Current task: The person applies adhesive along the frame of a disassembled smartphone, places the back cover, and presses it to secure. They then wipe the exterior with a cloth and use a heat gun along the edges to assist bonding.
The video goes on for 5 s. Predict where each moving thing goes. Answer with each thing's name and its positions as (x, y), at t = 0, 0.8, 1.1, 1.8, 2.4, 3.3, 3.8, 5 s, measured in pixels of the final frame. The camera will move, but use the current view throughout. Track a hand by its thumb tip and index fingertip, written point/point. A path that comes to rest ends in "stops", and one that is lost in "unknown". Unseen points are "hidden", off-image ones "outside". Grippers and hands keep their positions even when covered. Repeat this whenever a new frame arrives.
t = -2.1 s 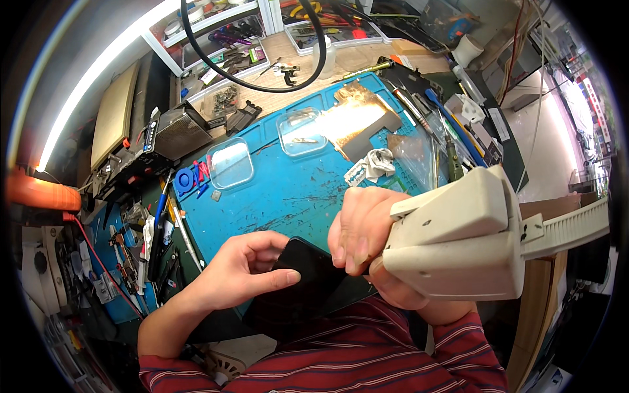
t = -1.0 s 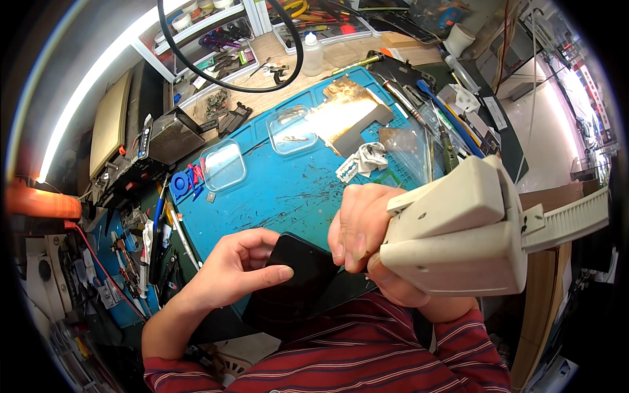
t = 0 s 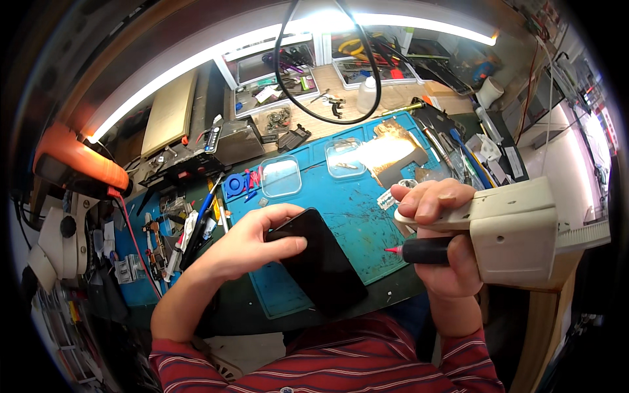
black smartphone: (319, 263) (345, 289) (345, 289) (346, 288) (345, 289) (346, 289) (345, 287) (345, 283)
beige adhesive dispenser gun: (496, 236) (415, 223) (412, 221) (409, 222) (410, 227) (417, 227) (423, 229) (423, 221)
left hand: (307, 243)/(313, 221) (339, 276)/(347, 259) (339, 279)/(346, 260) (338, 278)/(344, 261) (338, 278)/(346, 260) (335, 277)/(345, 259) (333, 275)/(343, 257) (331, 271)/(338, 254)
right hand: (460, 257)/(438, 192) (382, 253)/(373, 228) (380, 251)/(371, 228) (373, 256)/(368, 230) (368, 266)/(367, 238) (374, 265)/(371, 237) (376, 275)/(372, 242) (385, 249)/(372, 224)

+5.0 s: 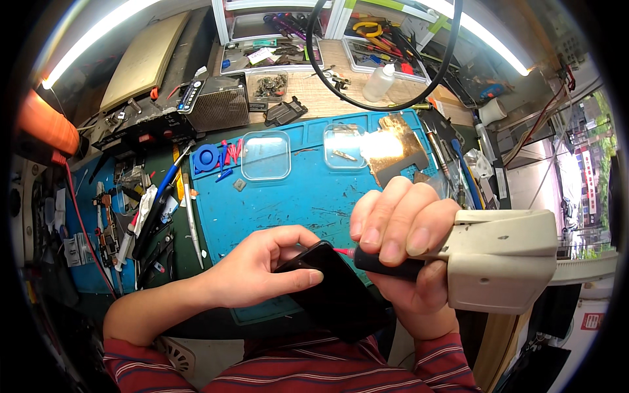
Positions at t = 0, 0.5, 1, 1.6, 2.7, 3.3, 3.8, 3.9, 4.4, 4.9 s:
beige adhesive dispenser gun: (486, 259) (483, 264) (481, 268) (479, 268) (481, 273) (481, 276) (482, 280) (482, 282) (482, 290) (484, 294)
right hand: (441, 287)/(414, 249) (430, 296)/(409, 255) (424, 305)/(408, 262) (422, 313)/(403, 264) (406, 324)/(402, 279) (406, 325)/(404, 282) (417, 325)/(408, 287) (418, 328)/(409, 288) (413, 331)/(408, 294) (421, 334)/(414, 298)

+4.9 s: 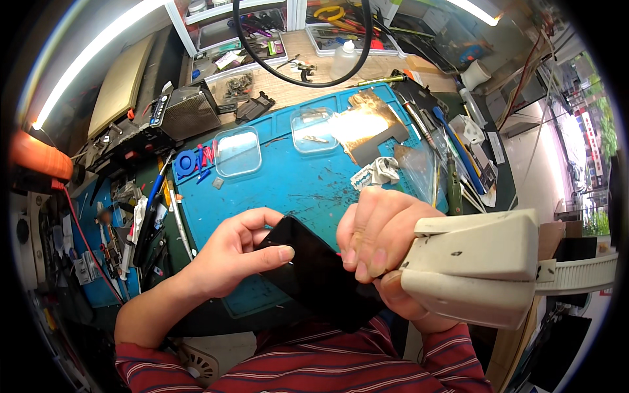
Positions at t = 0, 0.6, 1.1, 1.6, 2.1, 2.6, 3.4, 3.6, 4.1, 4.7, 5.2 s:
black smartphone: (317, 274) (318, 272) (317, 270) (317, 266) (315, 265) stops
beige adhesive dispenser gun: (466, 267) (472, 273) (478, 274) (483, 270) (487, 271) (493, 273) (502, 269) (503, 266) (506, 267) stops
left hand: (286, 255)/(292, 232) (285, 250)/(290, 228) (284, 248)/(286, 226) (281, 246)/(284, 223) (278, 245)/(279, 221) (277, 244)/(279, 220) (273, 242)/(274, 218) (272, 241)/(272, 218) stops
right hand: (386, 317)/(383, 276) (393, 322)/(392, 284) (410, 305)/(390, 281) (429, 296)/(399, 281) (431, 291)/(407, 272) (441, 298)/(420, 279) (456, 294)/(438, 280) (460, 293)/(443, 278) (466, 291)/(447, 278) (463, 295)/(446, 277) (469, 297)/(451, 278)

